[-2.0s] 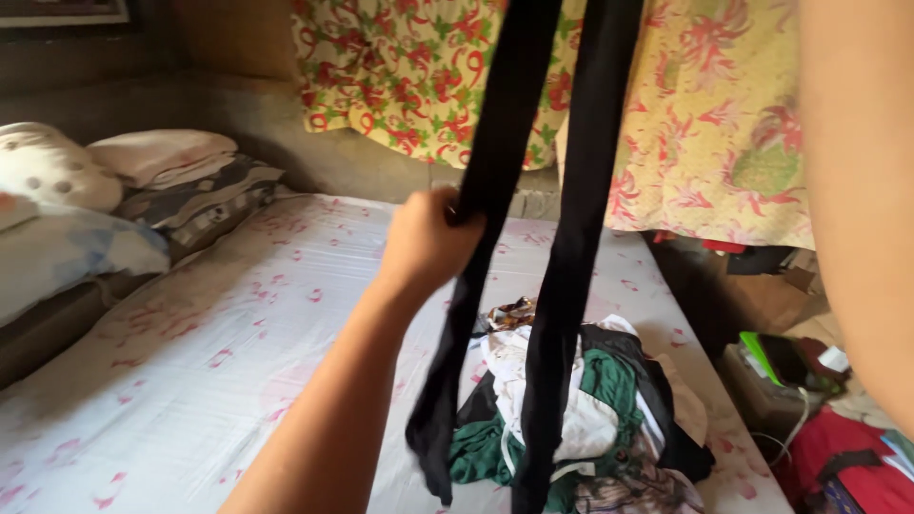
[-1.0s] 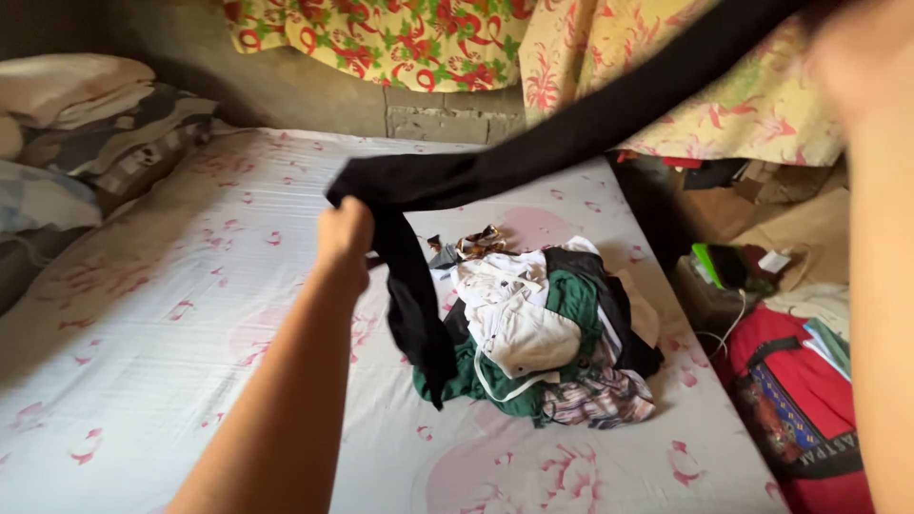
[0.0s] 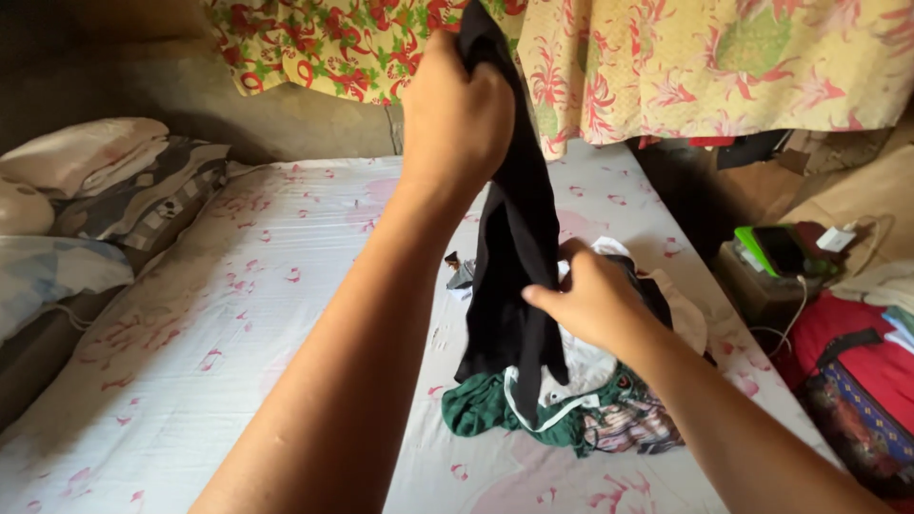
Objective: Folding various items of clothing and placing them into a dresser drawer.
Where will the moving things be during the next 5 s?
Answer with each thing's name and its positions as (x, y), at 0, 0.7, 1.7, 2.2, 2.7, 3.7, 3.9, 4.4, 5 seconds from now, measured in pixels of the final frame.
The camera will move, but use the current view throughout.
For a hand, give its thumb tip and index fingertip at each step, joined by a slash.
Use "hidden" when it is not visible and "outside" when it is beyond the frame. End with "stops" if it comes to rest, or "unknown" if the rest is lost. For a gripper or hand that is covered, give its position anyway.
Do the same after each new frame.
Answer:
black leggings: (517, 228) (532, 205) (577, 289) (599, 277) (656, 304) outside outside outside outside
left hand: (476, 63)/(466, 56) (501, 63)/(530, 24) (484, 162)/(485, 166) (577, 170)/(579, 171) (683, 256)/(666, 253) outside outside outside outside
right hand: (530, 294)/(553, 261) (555, 237)/(545, 212) (551, 237)/(531, 211) (623, 135)/(624, 128) (717, 157)/(715, 147) outside outside outside outside

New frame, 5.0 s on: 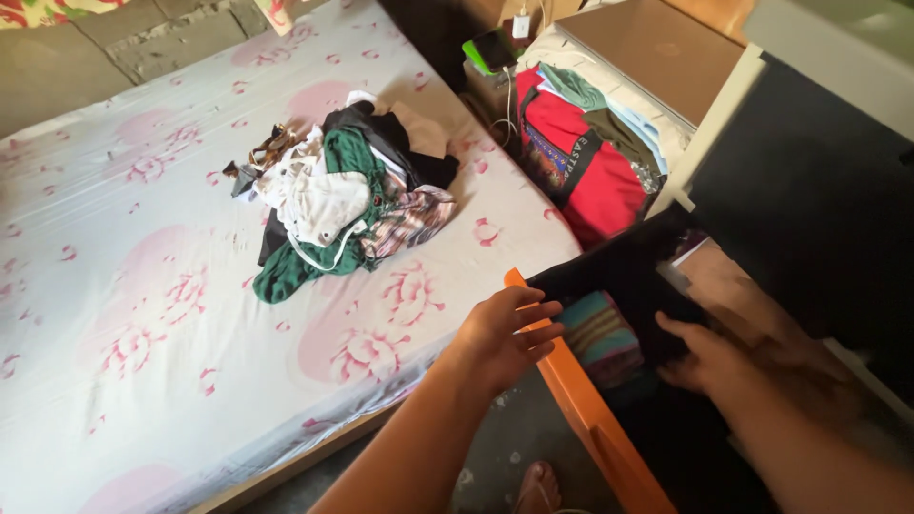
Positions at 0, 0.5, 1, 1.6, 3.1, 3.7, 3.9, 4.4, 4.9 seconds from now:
black leggings: (650, 307) (634, 292) (634, 292) (634, 292) hidden hidden hidden hidden hidden
white drawstring shorts: (317, 200) (317, 200) (317, 200) (317, 200) (317, 200) (84, 134) (48, 181) (21, 229) (31, 171)
dark green garment: (321, 254) (321, 254) (321, 254) (321, 254) (321, 254) (66, 153) (29, 197) outside outside
left hand: (531, 295)/(541, 296) (526, 293)/(538, 294) (464, 288)/(481, 287) (184, 286)/(208, 280) (41, 194)/(56, 200) (70, 176)/(110, 178) (9, 141)/(51, 128) outside/(8, 141) outside
right hand: (658, 312)/(651, 316) (611, 337)/(632, 306) (600, 307)/(621, 283) (234, 313)/(242, 269) (303, 195)/(315, 166) (87, 92)/(90, 101) (54, 163)/(64, 178) outside (139, 132)/(191, 120)

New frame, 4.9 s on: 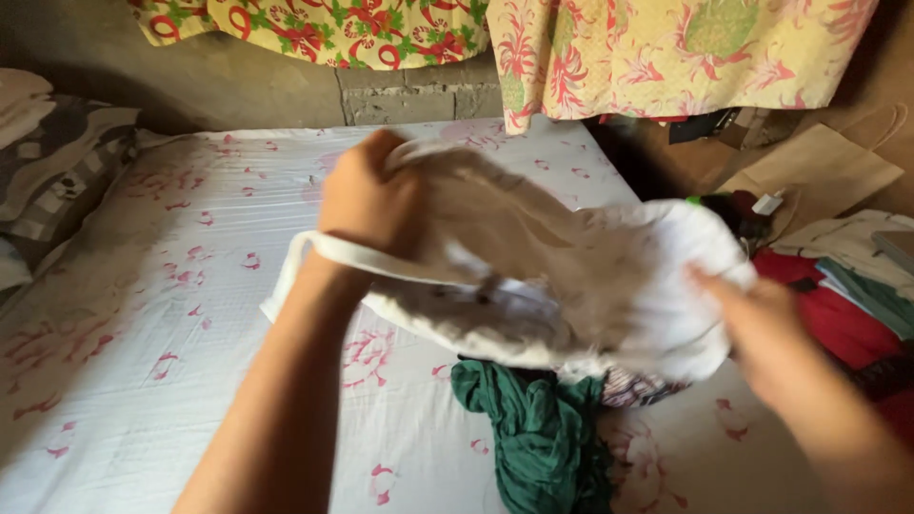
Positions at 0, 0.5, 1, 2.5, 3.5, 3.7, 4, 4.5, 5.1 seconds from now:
white drawstring shorts: (550, 278) (521, 343) (523, 309) (545, 279) (537, 250) (560, 293) (519, 255) (524, 279) (500, 321)
left hand: (413, 177)/(420, 153) (543, 178)/(540, 163) (380, 263)/(378, 259) (412, 316)/(411, 282) (478, 44)/(446, 22) (508, 143)/(462, 134) (592, 72)/(551, 128) (597, 115)/(554, 113) (642, 138)/(622, 157)
right hand: (674, 278)/(676, 267) (577, 279)/(577, 259) (705, 217)/(706, 207) (707, 234)/(688, 218) (755, 147)/(755, 138) (717, 173)/(717, 169) (707, 199)/(706, 171) (682, 251)/(679, 233) (580, 220)/(566, 211)

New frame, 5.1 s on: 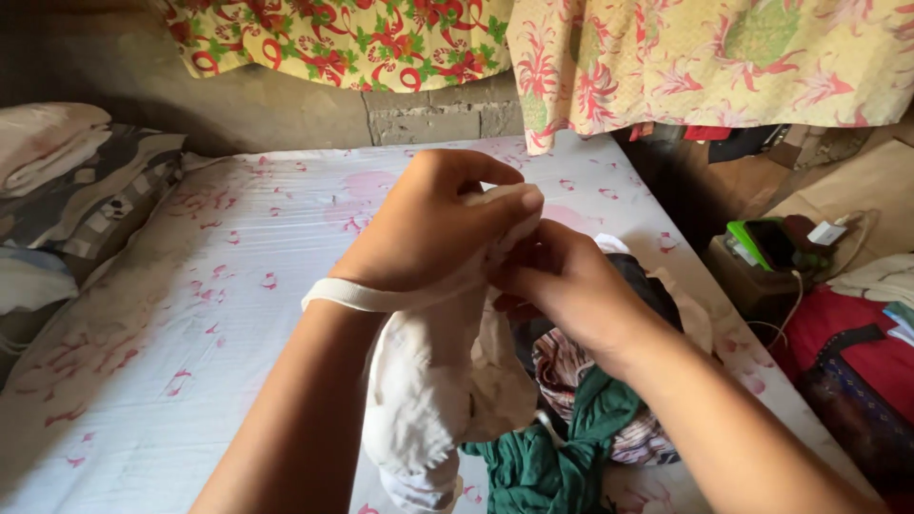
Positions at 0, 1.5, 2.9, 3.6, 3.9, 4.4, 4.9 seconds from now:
white drawstring shorts: (443, 364) (447, 341) (403, 299) (419, 302) (401, 291) (401, 320) (432, 317)
left hand: (533, 197)/(530, 211) (477, 214)/(479, 224) (246, 124)/(266, 145) (429, 140)/(424, 149) (346, 100)/(357, 139) (266, 232)/(273, 228) (215, 240)/(238, 243)
right hand: (501, 271)/(495, 258) (538, 376)/(540, 384) (790, 219)/(774, 214) (539, 413)/(515, 335) (588, 376)/(572, 325) (642, 287)/(636, 273) (683, 254)/(654, 223)

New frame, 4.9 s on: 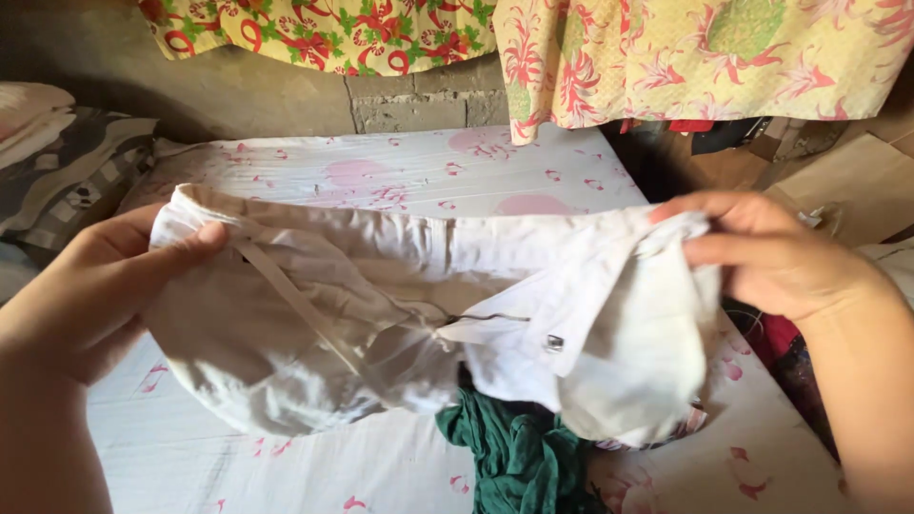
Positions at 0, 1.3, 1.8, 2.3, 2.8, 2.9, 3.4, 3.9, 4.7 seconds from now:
white drawstring shorts: (436, 314) (474, 314) (503, 330) (533, 312) (533, 315) (544, 316) (515, 298) (569, 326) (513, 386)
left hand: (212, 233)/(235, 236) (289, 230)/(309, 250) (337, 221)/(349, 237) (494, 197)/(500, 210) (446, 202)/(461, 186) (402, 192)/(417, 172) (336, 222)/(355, 189) (538, 328)/(517, 294) (479, 263)/(505, 260)
right hand: (686, 253)/(658, 221) (648, 211)/(648, 202) (652, 211)/(648, 210) (602, 190)/(610, 193) (629, 179)/(624, 178) (649, 191)/(655, 168) (668, 245)/(654, 198) (596, 188)/(602, 166) (560, 268)/(533, 250)

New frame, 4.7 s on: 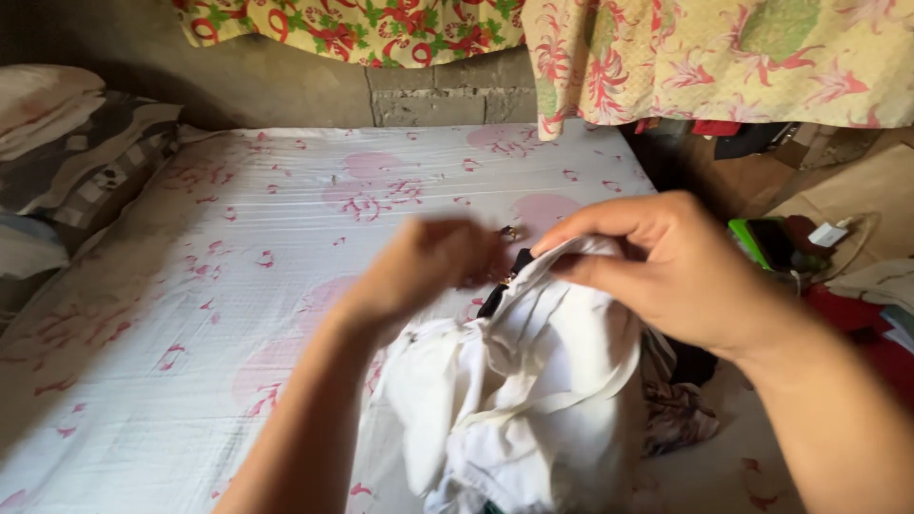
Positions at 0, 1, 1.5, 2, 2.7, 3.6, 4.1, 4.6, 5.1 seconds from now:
white drawstring shorts: (514, 393) (585, 338) (545, 365) (550, 353) (558, 366) (494, 320) (517, 311) (522, 314) (544, 306)
left hand: (483, 264)/(510, 263) (482, 225)/(491, 243) (527, 214)/(526, 222) (558, 217)/(550, 219) (520, 343)/(502, 336) (426, 260)/(386, 248) (408, 289)/(381, 284) (406, 266)/(381, 282) (435, 288)/(401, 279)
right hand: (567, 274)/(540, 255) (683, 221)/(689, 199) (587, 270)/(591, 260) (600, 246)/(623, 237) (618, 226)/(641, 226) (641, 319)/(664, 263) (689, 248)/(702, 228) (708, 224)/(706, 212) (741, 202)/(744, 198)

